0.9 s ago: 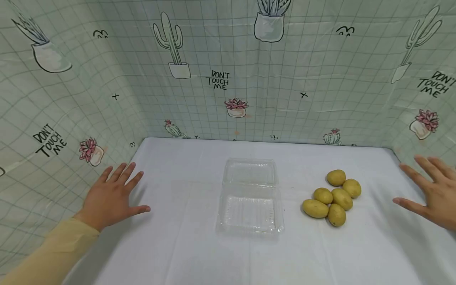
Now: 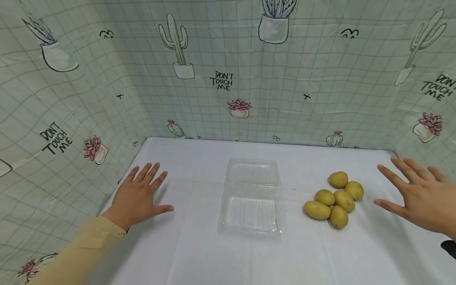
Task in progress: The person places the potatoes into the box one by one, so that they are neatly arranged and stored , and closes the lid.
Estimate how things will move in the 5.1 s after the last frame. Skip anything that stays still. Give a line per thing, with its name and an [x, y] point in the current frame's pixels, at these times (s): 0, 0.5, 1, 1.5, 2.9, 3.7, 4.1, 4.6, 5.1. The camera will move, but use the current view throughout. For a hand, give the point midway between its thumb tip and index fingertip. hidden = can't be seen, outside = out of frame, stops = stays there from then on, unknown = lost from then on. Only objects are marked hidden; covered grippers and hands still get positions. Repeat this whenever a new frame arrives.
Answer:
yellow potato: [338, 218] [338, 218] [338, 218] [338, 218] [339, 219] [340, 219] [343, 219] [340, 209] [317, 202]
left hand: [172, 188] [185, 191] [201, 194] [218, 199] [231, 209] stops
right hand: [375, 182] [360, 185] [351, 189] [342, 198] [334, 217] [334, 219] [337, 219] [336, 209] [315, 202]

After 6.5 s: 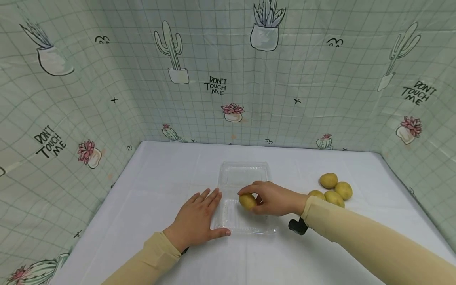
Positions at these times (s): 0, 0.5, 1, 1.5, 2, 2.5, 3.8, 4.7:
yellow potato: [248, 202] [248, 210] [250, 208] [244, 207] [242, 207] [240, 206] [231, 204] [232, 206]
right hand: [247, 202] [246, 207] [249, 206] [244, 205] [244, 205] [242, 204] [233, 203] [235, 203]

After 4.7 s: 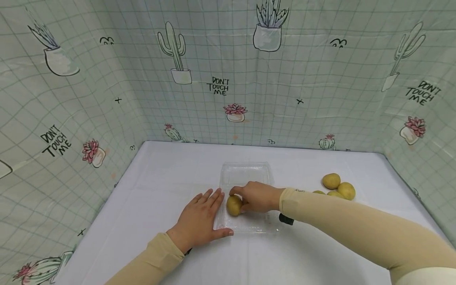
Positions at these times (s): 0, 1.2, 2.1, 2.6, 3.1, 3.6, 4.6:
right hand: [237, 203] [260, 183] [307, 198] [310, 204] [312, 210] [309, 213] [307, 212]

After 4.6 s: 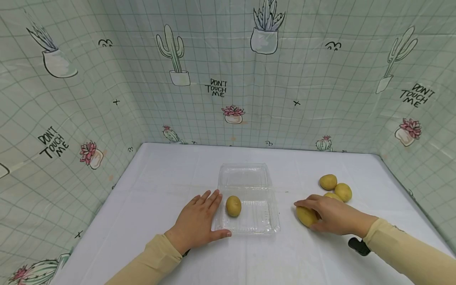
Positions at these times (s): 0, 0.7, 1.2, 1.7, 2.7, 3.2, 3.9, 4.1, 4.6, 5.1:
long yellow potato: [307, 216] [307, 209] [305, 199] [287, 194] [261, 200] [254, 207] [252, 211] [252, 211] [250, 210] [248, 208]
right hand: [305, 213] [305, 206] [302, 198] [285, 192] [259, 198] [252, 204] [251, 209] [252, 209] [250, 209] [248, 208]

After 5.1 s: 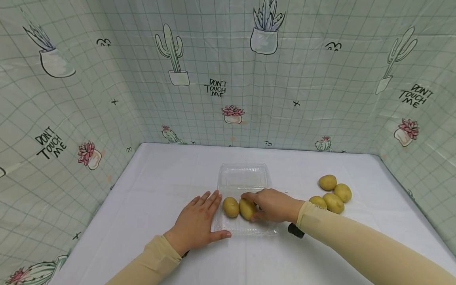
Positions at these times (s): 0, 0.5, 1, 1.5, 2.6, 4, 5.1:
right hand: [248, 208] [247, 208] [247, 208] [247, 208] [247, 208] [306, 189] [318, 199]

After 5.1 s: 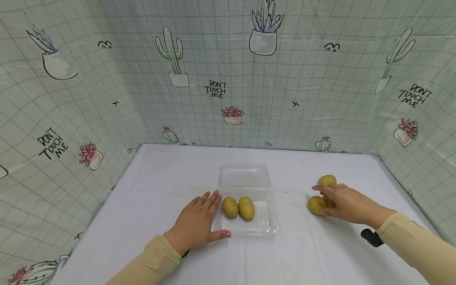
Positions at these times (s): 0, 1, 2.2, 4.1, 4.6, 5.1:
right hand: [318, 200] [317, 203] [313, 206] [311, 206] [311, 206] [307, 206]

